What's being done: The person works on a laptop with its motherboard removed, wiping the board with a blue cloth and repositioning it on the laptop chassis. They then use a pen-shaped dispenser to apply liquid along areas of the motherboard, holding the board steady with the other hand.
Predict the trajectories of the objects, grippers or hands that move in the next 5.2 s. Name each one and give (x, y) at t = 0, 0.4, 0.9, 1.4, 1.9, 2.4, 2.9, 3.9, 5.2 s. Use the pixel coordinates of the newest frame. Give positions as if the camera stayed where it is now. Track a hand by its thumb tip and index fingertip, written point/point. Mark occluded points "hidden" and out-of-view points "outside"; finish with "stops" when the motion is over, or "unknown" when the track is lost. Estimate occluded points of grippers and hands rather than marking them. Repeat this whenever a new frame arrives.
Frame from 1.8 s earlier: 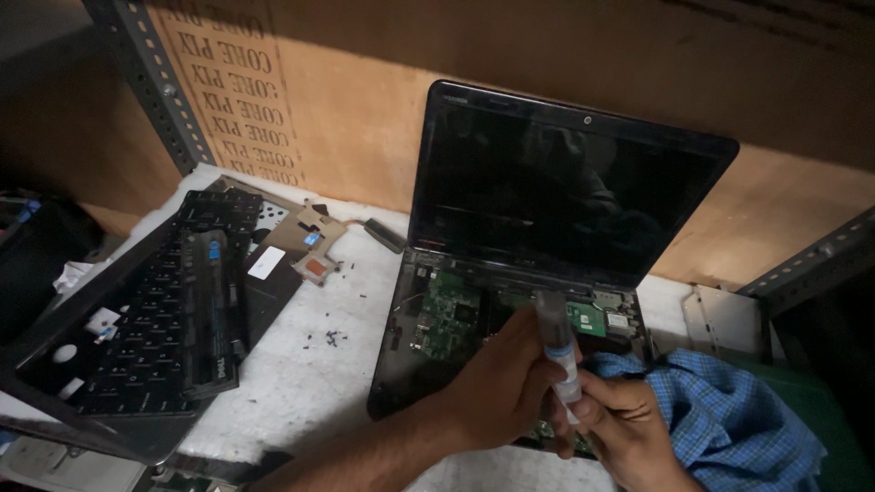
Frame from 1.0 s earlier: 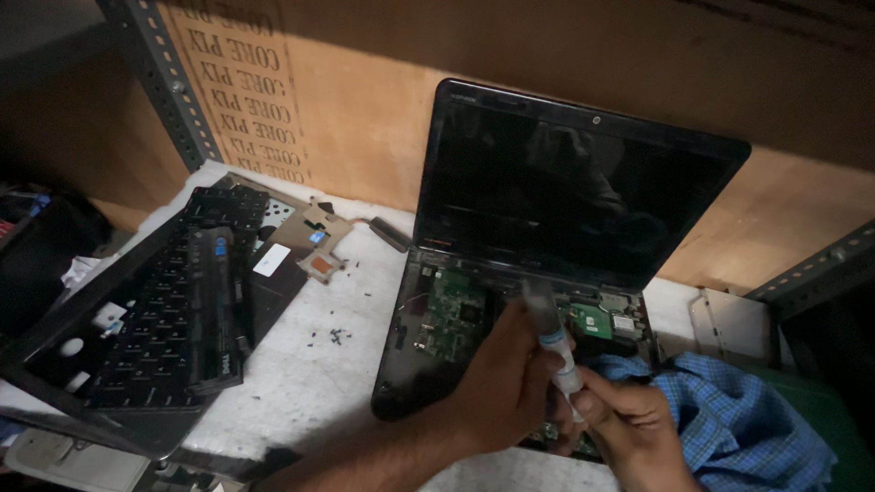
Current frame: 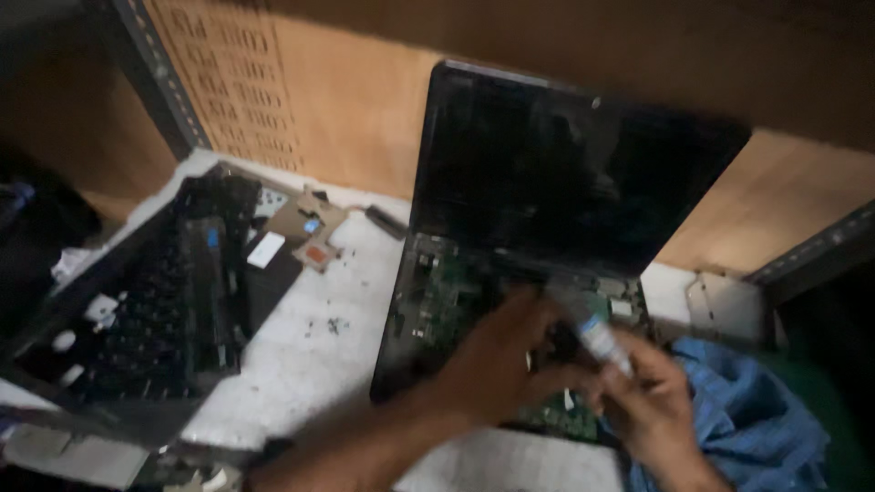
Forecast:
syringe-style paste dispenser with blue and white label: (593, 335) (657, 309) (660, 336) (606, 304) (598, 288) (597, 306) (590, 310) (561, 320) (564, 314)
left hand: (586, 377)/(566, 324) (436, 215)/(438, 219) (430, 256)/(418, 256) (441, 281)/(425, 275) (459, 292)/(434, 282) (462, 295)/(442, 286) (460, 297)/(436, 289) (442, 299)/(419, 302) (446, 300)/(421, 301)
right hand: (610, 371)/(591, 337) (695, 350)/(666, 309) (696, 360)/(686, 333) (632, 317)/(659, 284) (610, 295)/(644, 249) (607, 319)/(640, 270) (601, 322)/(630, 282) (569, 339)/(588, 303) (574, 335)/(598, 299)

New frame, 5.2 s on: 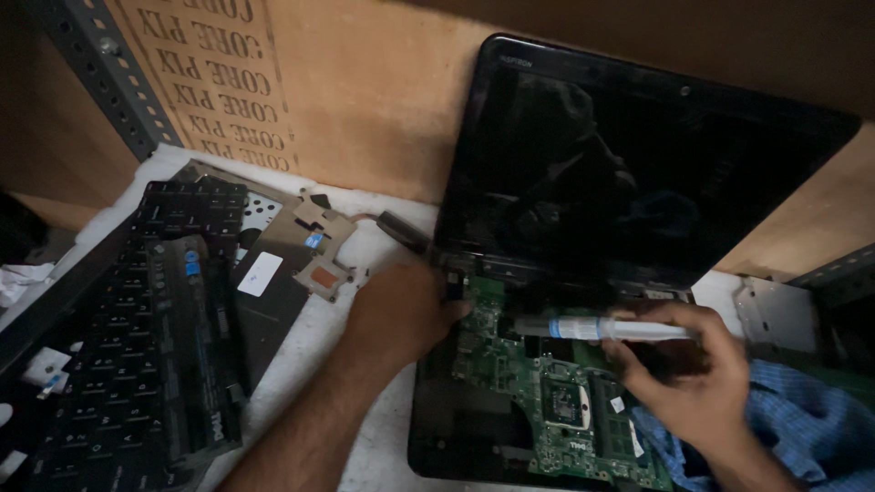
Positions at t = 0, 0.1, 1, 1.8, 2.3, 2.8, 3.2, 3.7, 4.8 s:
syringe-style paste dispenser with blue and white label: (602, 328) (600, 327) (614, 311) (644, 383) (640, 378) (641, 378) (644, 377) (644, 376) (637, 377)
left hand: (465, 313)/(434, 313) (463, 313)/(436, 313) (462, 312)/(432, 312) (442, 314)/(414, 313) (446, 310)/(423, 310) stops
right hand: (613, 351)/(641, 311) (613, 347)/(643, 314) (630, 323)/(652, 294) (663, 402)/(698, 355) (663, 397)/(690, 349) (661, 396)/(685, 352) (664, 393)/(689, 351) (664, 394)/(689, 348) (656, 396)/(682, 349)

